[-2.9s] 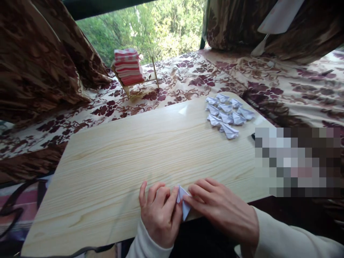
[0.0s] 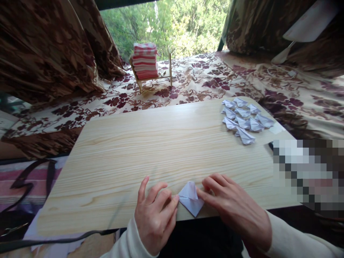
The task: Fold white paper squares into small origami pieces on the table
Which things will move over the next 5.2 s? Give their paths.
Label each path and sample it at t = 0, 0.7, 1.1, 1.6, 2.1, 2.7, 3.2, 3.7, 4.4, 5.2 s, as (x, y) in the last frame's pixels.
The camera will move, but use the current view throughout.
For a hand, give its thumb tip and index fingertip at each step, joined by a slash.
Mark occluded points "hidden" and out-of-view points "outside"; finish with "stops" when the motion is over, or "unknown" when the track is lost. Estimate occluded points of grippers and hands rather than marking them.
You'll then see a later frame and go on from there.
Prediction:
white origami paper: (191, 199) (193, 198) (193, 196) (192, 191) (191, 195) (191, 192) (191, 193) (191, 192) (191, 192) (187, 185)
left hand: (176, 204)/(183, 200) (193, 196)/(191, 194) (194, 193)/(192, 193) (188, 186)/(191, 187) (187, 186)/(189, 186) (188, 185)/(189, 188) (189, 184)/(189, 188) (188, 186)/(188, 189) (187, 186)/(189, 189) (187, 206)/(192, 193)
right hand: (206, 199)/(193, 191) (203, 199)/(192, 191) (202, 200)/(193, 190) (198, 183)/(197, 184) (188, 184)/(193, 186) (204, 199)/(197, 193) (203, 207)/(195, 200) (195, 183)/(196, 186) (200, 180)/(207, 189) (205, 196)/(197, 195)

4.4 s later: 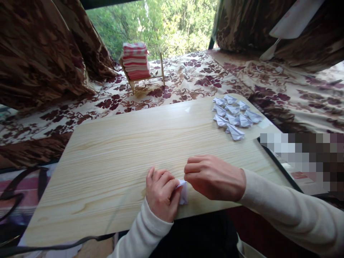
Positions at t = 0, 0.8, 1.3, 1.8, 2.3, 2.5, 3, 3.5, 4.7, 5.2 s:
white origami paper: (183, 191) (179, 185) (180, 183) (179, 184) (180, 184) (180, 184) (176, 182) (179, 184) stops
left hand: (179, 186)/(181, 188) (179, 205)/(183, 192) (184, 207)/(185, 188) (183, 207)/(185, 188) (183, 207)/(185, 189) (183, 208)/(185, 189) (184, 208)/(183, 189) (186, 209)/(184, 190) (189, 209)/(189, 195) (185, 209)/(188, 195)
right hand: (190, 179)/(197, 187) (196, 194)/(189, 194) (196, 192)/(180, 184) (193, 193)/(182, 188) (194, 191)/(189, 192) (190, 192)/(184, 189) (184, 191)/(177, 186) (189, 188)/(182, 183) (191, 180)/(181, 181) (192, 189)/(189, 186)

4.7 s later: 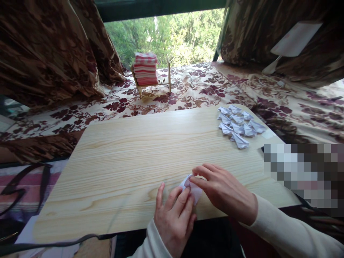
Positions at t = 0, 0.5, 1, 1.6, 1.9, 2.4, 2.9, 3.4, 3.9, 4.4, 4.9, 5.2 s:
left hand: (196, 211)/(196, 198) (193, 211)/(195, 197) (179, 207)/(187, 200) (185, 210)/(189, 194) (185, 207)/(188, 194) (185, 205)/(185, 199) (185, 204)/(185, 199) (186, 204)/(187, 193) (183, 205)/(187, 195) (185, 206)/(190, 195) (184, 207)/(191, 195) (195, 212)/(196, 195)
right hand: (198, 183)/(189, 183) (199, 192)/(196, 189) (198, 180)/(189, 182) (196, 184)/(190, 187) (192, 185)/(193, 188) (189, 185)/(194, 192) (195, 177)/(195, 182) (196, 196)/(191, 193) (192, 193)/(188, 191) (195, 195)/(188, 191) (201, 199)/(187, 193) (203, 201)/(193, 196)

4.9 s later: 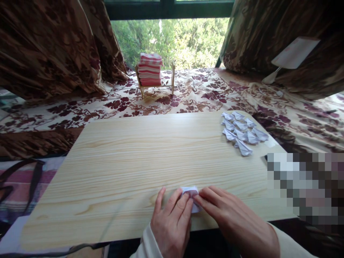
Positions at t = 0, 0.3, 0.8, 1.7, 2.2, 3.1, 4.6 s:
white origami paper: (191, 198) (196, 197) (196, 195) (202, 200) (201, 194) (176, 148) (179, 149)
left hand: (190, 216)/(196, 203) (201, 221)/(201, 203) (202, 221)/(205, 205) (210, 225)/(208, 206) (189, 189)/(188, 176) (175, 141)/(178, 139) (177, 140)/(178, 143)
right hand: (206, 207)/(192, 200) (208, 209)/(198, 203) (209, 204)/(200, 199) (208, 191)/(207, 196) (207, 187)/(204, 191) (182, 142)/(178, 138) (185, 140)/(183, 150)

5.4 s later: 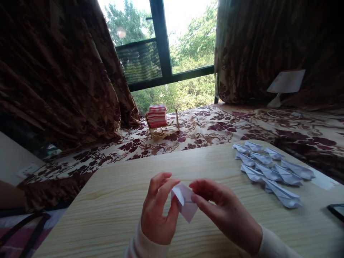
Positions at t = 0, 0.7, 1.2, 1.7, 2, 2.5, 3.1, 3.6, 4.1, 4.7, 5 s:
white origami paper: (185, 201) (189, 207) (189, 211) (186, 203) (186, 205) (183, 199) (180, 196) (179, 199) (179, 197) (187, 196) (183, 194)
left hand: (175, 195)/(180, 184) (175, 196)/(185, 194) (174, 198)/(185, 199) (176, 192)/(178, 194) (178, 187)/(177, 192) (186, 197)/(188, 195) (172, 186)/(176, 204) (167, 183)/(169, 207) (169, 183)/(167, 209) (185, 197)/(183, 189) (178, 190)/(179, 189)
right hand: (192, 196)/(189, 192) (190, 196)/(191, 209) (189, 196)/(197, 213) (189, 199)/(187, 203) (191, 194)/(197, 215) (191, 190)/(197, 213) (189, 194)/(193, 219) (189, 195)/(194, 220) (187, 196)/(191, 204) (191, 190)/(193, 196) (191, 191)/(191, 195)

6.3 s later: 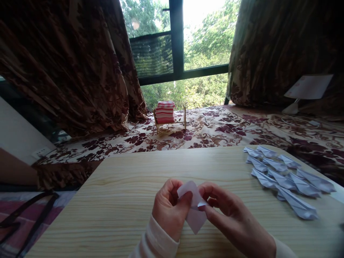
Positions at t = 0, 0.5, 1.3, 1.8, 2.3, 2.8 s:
white origami paper: (193, 206) (197, 206) (197, 206) (200, 210) (199, 210) (199, 200)
left hand: (195, 192)/(186, 194) (197, 190)/(187, 189) (198, 190)/(187, 189) (202, 193)/(191, 192) (198, 193)/(190, 185) (198, 194)/(193, 184)
right hand: (200, 205)/(196, 202) (203, 202)/(193, 199) (205, 204)/(190, 199) (201, 195)/(202, 201) (200, 203)/(198, 199) (205, 190)/(202, 195)

